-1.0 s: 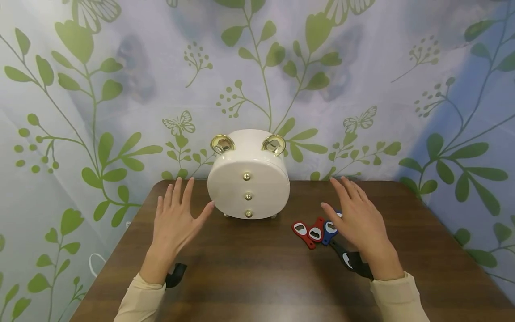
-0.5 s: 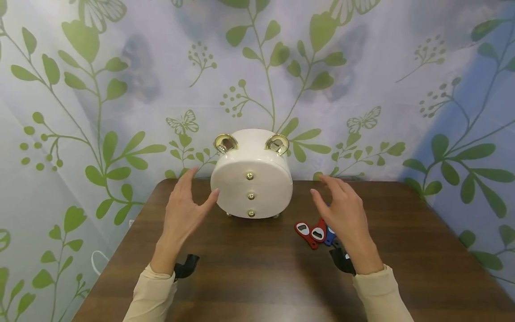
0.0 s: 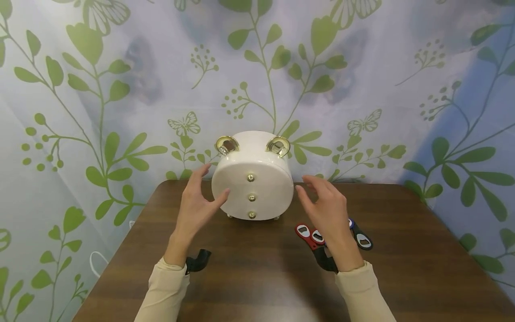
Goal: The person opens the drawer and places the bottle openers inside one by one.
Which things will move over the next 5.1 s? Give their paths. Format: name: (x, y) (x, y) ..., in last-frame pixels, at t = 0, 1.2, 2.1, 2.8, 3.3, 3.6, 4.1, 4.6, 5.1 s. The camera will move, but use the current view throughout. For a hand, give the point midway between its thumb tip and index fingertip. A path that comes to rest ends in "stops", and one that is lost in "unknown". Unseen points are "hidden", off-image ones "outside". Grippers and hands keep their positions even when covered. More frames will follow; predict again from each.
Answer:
cream top drawer with gold knob: (252, 175) (252, 175) (251, 173) (251, 173) (251, 175) (251, 178) (251, 180) (252, 185) (251, 189)
left hand: (222, 178) (238, 171) (237, 174) (237, 174) (236, 174) (236, 173) (235, 174) (235, 177) (233, 182)
right hand: (303, 185) (265, 180) (252, 180) (252, 179) (252, 183) (252, 187) (253, 192) (254, 199) (253, 207)

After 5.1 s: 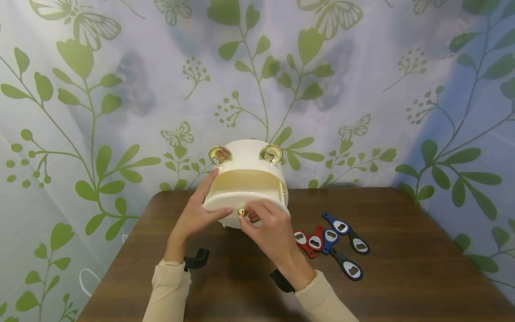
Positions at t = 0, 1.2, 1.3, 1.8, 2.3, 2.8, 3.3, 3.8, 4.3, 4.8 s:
right hand: (247, 214) (262, 202) (265, 200) (289, 188) (310, 182) (324, 182) (338, 182) (344, 189) (341, 197) (337, 207)

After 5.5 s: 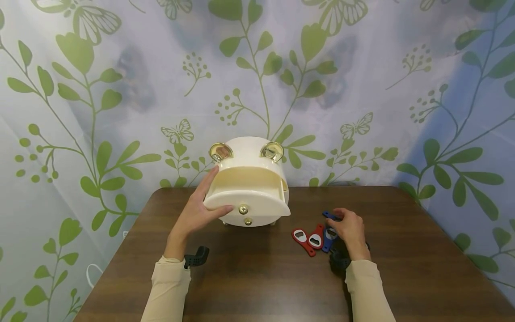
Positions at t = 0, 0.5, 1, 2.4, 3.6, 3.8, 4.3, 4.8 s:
blue bottle opener: (333, 217) (333, 218) (332, 217) (331, 186) (302, 185) (297, 185) (281, 184) (271, 182)
right hand: (336, 216) (335, 218) (333, 217) (332, 185) (303, 185) (298, 186) (285, 186) (278, 184)

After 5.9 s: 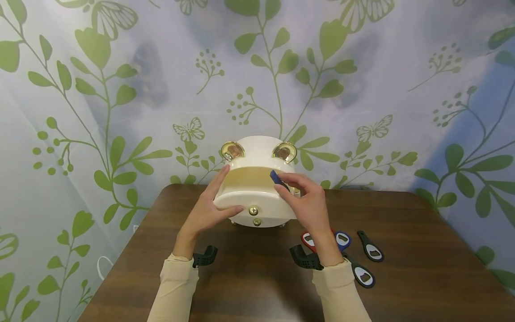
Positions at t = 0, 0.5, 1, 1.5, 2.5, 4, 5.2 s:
right hand: (281, 183) (283, 183) (293, 182) (303, 184) (318, 191) (338, 212) (345, 234)

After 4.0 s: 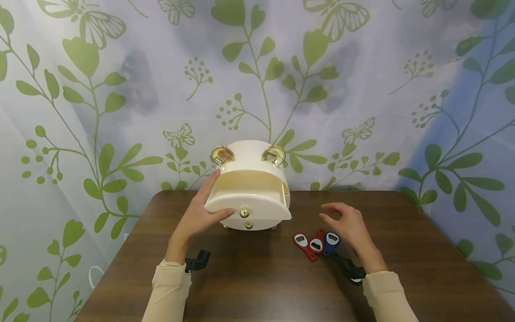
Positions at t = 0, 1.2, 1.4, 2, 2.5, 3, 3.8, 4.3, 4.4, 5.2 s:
blue bottle opener: (331, 241) (331, 241) (330, 242) (330, 242) (328, 244) (327, 233) (325, 216) (324, 211) (323, 210) (318, 197)
right hand: (326, 211) (334, 233) (335, 234) (336, 234) (334, 235) (332, 223) (335, 204) (336, 198) (335, 197) (333, 186)

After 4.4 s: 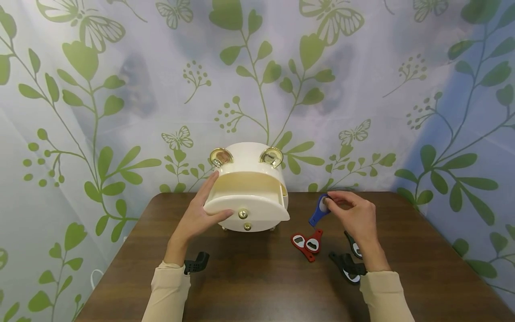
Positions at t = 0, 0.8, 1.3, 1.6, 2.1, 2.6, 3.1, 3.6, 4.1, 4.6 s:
blue bottle opener: (320, 209) (316, 197) (308, 193) (301, 191) (291, 191) (280, 190) (268, 190) (269, 197) stops
right hand: (333, 198) (331, 186) (324, 183) (317, 182) (305, 182) (293, 183) (280, 184) (280, 185) (279, 186) (277, 188)

